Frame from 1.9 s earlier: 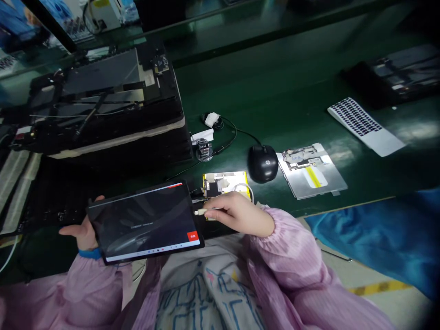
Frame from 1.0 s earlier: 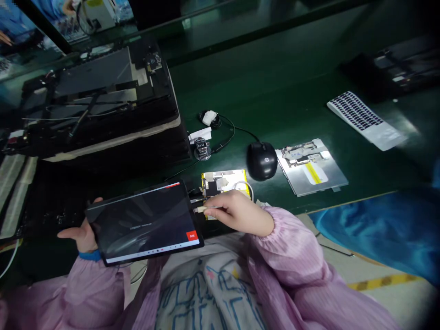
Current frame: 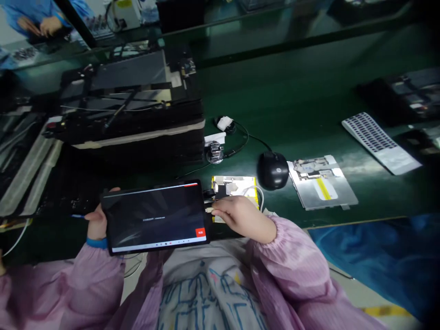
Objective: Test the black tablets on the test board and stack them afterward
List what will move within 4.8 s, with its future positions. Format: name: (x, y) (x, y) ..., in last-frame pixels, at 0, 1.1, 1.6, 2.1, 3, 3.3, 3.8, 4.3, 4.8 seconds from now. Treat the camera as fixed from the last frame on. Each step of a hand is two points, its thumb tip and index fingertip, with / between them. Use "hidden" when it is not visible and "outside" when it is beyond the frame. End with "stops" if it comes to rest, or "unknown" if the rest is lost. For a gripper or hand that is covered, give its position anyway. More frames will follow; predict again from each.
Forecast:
white USB cable: (257, 190) (260, 191) (263, 227) (259, 207) (253, 175) stops
left hand: (85, 215)/(119, 190) (112, 207)/(123, 192) (112, 205)/(119, 192) (117, 207)/(122, 193) (119, 206)/(122, 192) (120, 205)/(122, 191) (123, 204)/(123, 191) (124, 205)/(124, 192) (112, 212)/(125, 193)
right hand: (212, 211)/(213, 215) (209, 218)/(207, 213) (220, 203)/(213, 195) (189, 175)/(186, 175) (223, 206)/(224, 202) (212, 213)/(214, 208) (210, 214)/(213, 211) (207, 216)/(217, 219) (253, 181)/(260, 170)

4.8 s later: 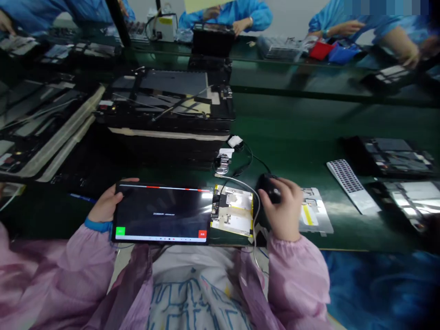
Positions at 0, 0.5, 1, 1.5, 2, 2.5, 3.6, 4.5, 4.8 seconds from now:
black tablet: (163, 214) (163, 219) (161, 217) (163, 216) (159, 220) (159, 223) (163, 218) (163, 212) (163, 212)
black adapter cable: (238, 171) (238, 171) (236, 171) (237, 170) (246, 166) stops
left hand: (127, 195)/(137, 181) (117, 198)/(138, 185) (119, 196)/(139, 183) (130, 191)/(137, 185) (121, 193)/(139, 185) (118, 194)/(139, 187) (119, 189)/(141, 185) (122, 193)/(136, 184) (122, 192)/(135, 184)
right hand: (255, 194)/(262, 186) (258, 194)/(262, 184) (219, 219)/(214, 213) (212, 219)/(210, 216) (201, 213)/(204, 189) (120, 297)/(103, 270) (182, 246)/(175, 242) (226, 193)/(221, 192) (225, 193)/(219, 188)

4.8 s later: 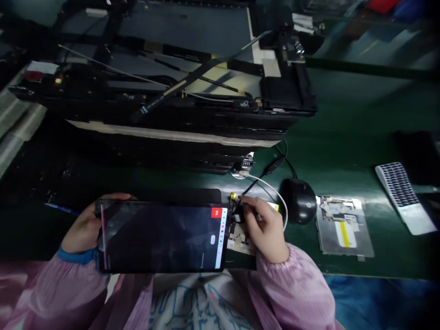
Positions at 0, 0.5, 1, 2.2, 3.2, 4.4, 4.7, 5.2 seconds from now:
left hand: (100, 216)/(124, 195) (95, 218)/(125, 193) (87, 221)/(126, 194) (88, 216)/(128, 193) (86, 211)/(126, 189) (80, 204)/(122, 186) (83, 203)/(123, 187) (87, 209)/(125, 190)
right hand: (247, 207)/(238, 199) (245, 213)/(244, 192) (242, 226)/(233, 221) (217, 274)/(218, 249) (248, 228)/(250, 203) (240, 216)/(231, 220) (244, 220)/(237, 221) (238, 225)/(235, 227)

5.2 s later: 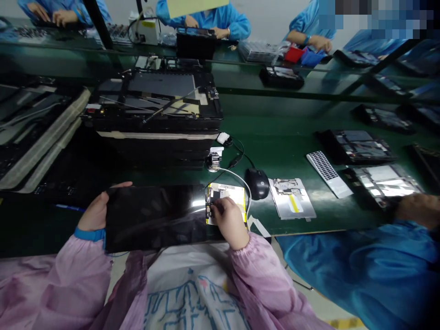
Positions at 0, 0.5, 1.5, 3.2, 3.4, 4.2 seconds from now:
black tablet: (157, 217) (156, 217) (138, 226) (156, 214) stops
blue pen: (69, 208) (69, 208) (69, 208) (36, 279) (126, 252) (161, 228)
left hand: (107, 190)/(129, 184) (108, 191)/(129, 185) (84, 217)/(93, 201) (68, 235)/(81, 225) (131, 248)/(160, 235) (183, 221)/(184, 227)
right hand: (215, 205)/(213, 207) (216, 206)/(212, 208) (199, 226)/(200, 209) (208, 171)/(211, 155) stops

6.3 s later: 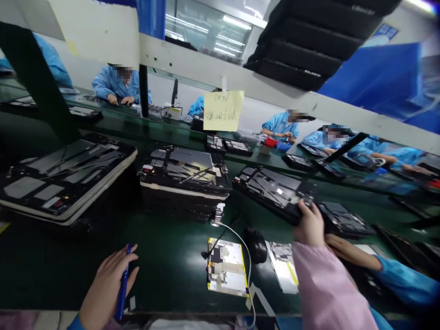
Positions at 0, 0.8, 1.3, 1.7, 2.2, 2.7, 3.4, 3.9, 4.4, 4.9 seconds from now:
black tablet: (184, 168) (184, 168) (184, 168) (188, 174) (182, 172) (178, 178) (162, 283) (160, 275) (165, 276) (166, 277)
blue pen: (124, 282) outside (64, 267) (85, 256) stops
left hand: (138, 266)/(139, 258) outside (59, 264)/(51, 253) (56, 263)/(51, 254) (56, 264)/(56, 259) (55, 266)/(58, 262) (117, 267)/(120, 259) (121, 269)/(116, 257) (128, 262)/(122, 267) (131, 259)/(119, 268)

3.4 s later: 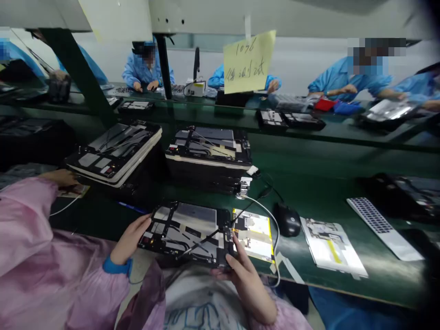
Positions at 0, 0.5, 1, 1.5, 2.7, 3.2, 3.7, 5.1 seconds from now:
black tablet: (187, 234) (187, 229) (191, 231) (191, 231) (192, 267) (192, 226) (195, 220) (186, 217)
left hand: (152, 218)/(155, 215) (156, 220)/(152, 214) (161, 217)/(157, 221) (162, 215)/(155, 221) (119, 281)/(106, 291) (161, 207)/(156, 194) unknown
right hand: (227, 252)/(234, 233) (212, 244)/(222, 218) (216, 238)/(209, 222) (211, 241)/(204, 239) (242, 212)/(232, 208) (238, 212)/(231, 207) (237, 223)/(234, 215) (244, 233)/(241, 223)

